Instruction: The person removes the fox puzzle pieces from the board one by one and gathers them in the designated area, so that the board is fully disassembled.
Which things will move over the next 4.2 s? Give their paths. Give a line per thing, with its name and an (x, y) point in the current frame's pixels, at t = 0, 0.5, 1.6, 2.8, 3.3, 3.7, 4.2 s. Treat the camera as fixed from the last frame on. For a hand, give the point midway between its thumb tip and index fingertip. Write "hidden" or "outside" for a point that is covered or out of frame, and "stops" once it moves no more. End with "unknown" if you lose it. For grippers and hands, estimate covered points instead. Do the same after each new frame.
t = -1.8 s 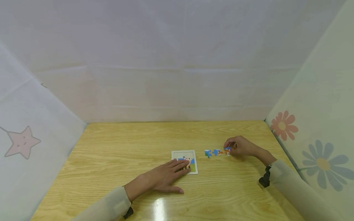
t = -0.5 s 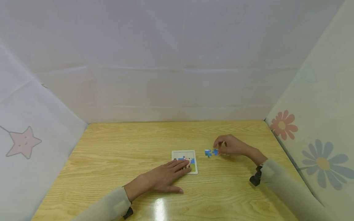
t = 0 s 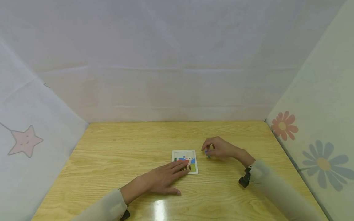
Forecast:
right hand: (199, 153) (187, 156) (174, 160) stops

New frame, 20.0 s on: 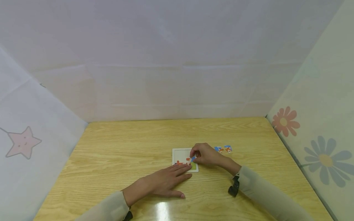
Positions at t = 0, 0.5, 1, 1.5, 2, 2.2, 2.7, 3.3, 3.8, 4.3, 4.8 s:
puzzle piece with white fox chest and blue bush: (192, 160) (192, 159) (192, 159) (193, 157) (198, 157) (203, 156) (212, 157) (223, 156) (230, 157) stops
right hand: (187, 160) (187, 160) (187, 160) (188, 158) (193, 157) (197, 157) (206, 157) (218, 157) (224, 157) (228, 159) (228, 158)

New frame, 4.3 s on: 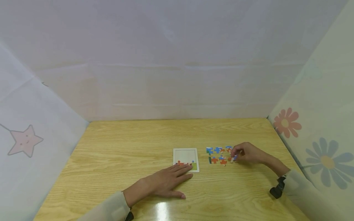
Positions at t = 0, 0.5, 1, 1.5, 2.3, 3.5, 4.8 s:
right hand: (229, 159) (229, 159) (229, 159) (227, 157) (215, 155) (186, 157) (175, 162)

